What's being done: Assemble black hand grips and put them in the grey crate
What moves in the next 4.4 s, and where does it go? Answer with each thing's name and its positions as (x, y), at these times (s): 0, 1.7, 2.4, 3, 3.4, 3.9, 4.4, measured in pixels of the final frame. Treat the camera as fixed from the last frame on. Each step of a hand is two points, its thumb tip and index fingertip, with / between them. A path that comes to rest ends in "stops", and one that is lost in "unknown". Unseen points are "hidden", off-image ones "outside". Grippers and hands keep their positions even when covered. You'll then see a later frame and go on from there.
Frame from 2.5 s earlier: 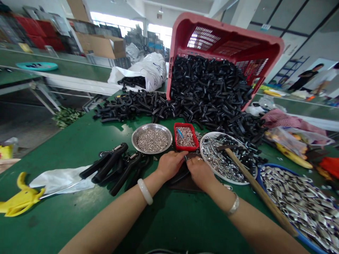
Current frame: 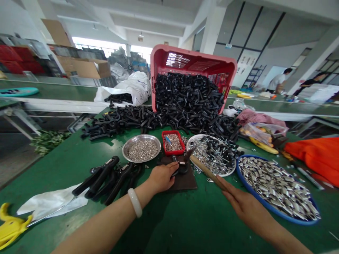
wooden-handled hammer: (215, 179) (204, 182) (212, 173) (219, 165) stops
black hand grip: (177, 168) (172, 169) (95, 152) hidden hidden hidden hidden
bunch of black hand grips: (109, 179) (109, 179) (109, 179) (112, 176) (107, 168) (115, 174) (119, 176)
left hand: (174, 176)/(180, 164) (173, 177)/(172, 159) (104, 161)/(94, 152) (98, 164)/(88, 181) (96, 165)/(98, 164) (100, 163)/(107, 172) (113, 164)/(119, 169)
right hand: (226, 193)/(218, 174) (216, 194)/(208, 176) unknown

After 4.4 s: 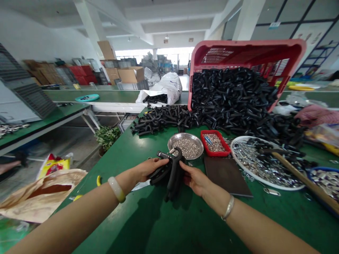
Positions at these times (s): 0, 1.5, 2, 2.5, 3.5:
bunch of black hand grips: (169, 171) (185, 213) hidden hidden hidden
left hand: (169, 160)/(171, 165) (197, 240)/(180, 193) outside unknown

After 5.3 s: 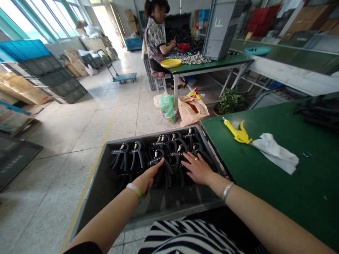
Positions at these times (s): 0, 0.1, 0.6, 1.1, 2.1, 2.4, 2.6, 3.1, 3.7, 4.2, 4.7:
left hand: (164, 159)/(168, 168) (164, 159)/(168, 168) (159, 171)/(153, 165) (160, 166)/(155, 162) unknown

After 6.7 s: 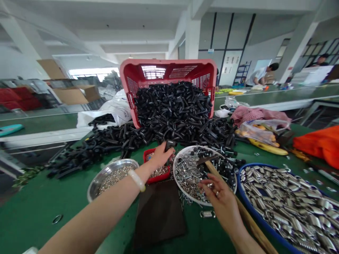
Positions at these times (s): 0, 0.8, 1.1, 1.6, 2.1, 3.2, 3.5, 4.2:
black hand grip handle: (169, 145) (169, 222) (165, 232) (168, 214) (167, 214) (168, 215) (167, 217) (165, 215)
steel coil spring: hidden (172, 188) (179, 198) hidden hidden hidden hidden hidden
left hand: (175, 151)/(174, 151) (177, 201)/(178, 208) (174, 215)/(178, 215) (169, 188)/(173, 199) (168, 189)/(172, 200) (168, 189)/(175, 200) (171, 190)/(173, 198) (165, 188)/(173, 199)

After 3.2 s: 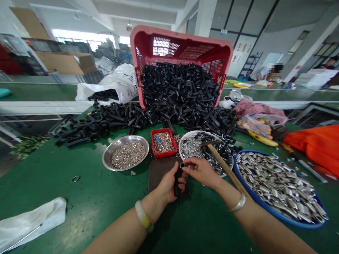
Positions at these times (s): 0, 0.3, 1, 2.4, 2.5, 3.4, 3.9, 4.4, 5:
black hand grip handle: (178, 181) (177, 182) (176, 180) (164, 184) (164, 184) (169, 182) (166, 182) (166, 181) (167, 174)
adjusting screw with black knob: (189, 166) (187, 165) (192, 162) (172, 189) (171, 190) (176, 174) (172, 171) (173, 173) (170, 171)
left hand: (178, 162)/(184, 170) (182, 163)/(182, 169) (176, 161)/(183, 170) (165, 195)/(171, 186) (163, 190)/(172, 184) (176, 173)/(175, 178) (172, 168)/(169, 175) (171, 167)/(170, 174) (178, 173)/(173, 172)
right hand: (184, 168)/(182, 165) (191, 163)/(188, 161) (201, 160)/(198, 157) (175, 197)/(172, 193) (175, 196)/(171, 194) (183, 177)/(180, 172) (175, 169)/(178, 176) (175, 169)/(178, 178) (176, 163)/(177, 183)

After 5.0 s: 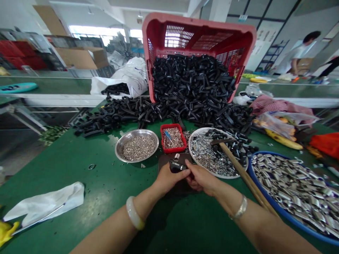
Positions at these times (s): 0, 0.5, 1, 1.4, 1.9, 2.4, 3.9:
wooden-handled hammer: (246, 176) (246, 176) (247, 178) (246, 179) (246, 179) (247, 179) (223, 183)
steel coil spring: (177, 157) (187, 164) stops
small metal rivet pin: hidden hidden hidden (176, 138) (183, 154) (181, 159) hidden
left hand: (189, 170)/(183, 169) (181, 176)/(178, 158) (180, 144)/(179, 141) (177, 138)/(172, 138) (185, 153)/(183, 153) (181, 159)/(182, 159) (182, 177)/(177, 159)
right hand: (187, 160)/(187, 180) (187, 165)/(185, 162) (243, 168)/(245, 166) (238, 174)/(240, 166) (235, 174)/(235, 166) (236, 174)/(235, 166) (229, 199)/(221, 178)

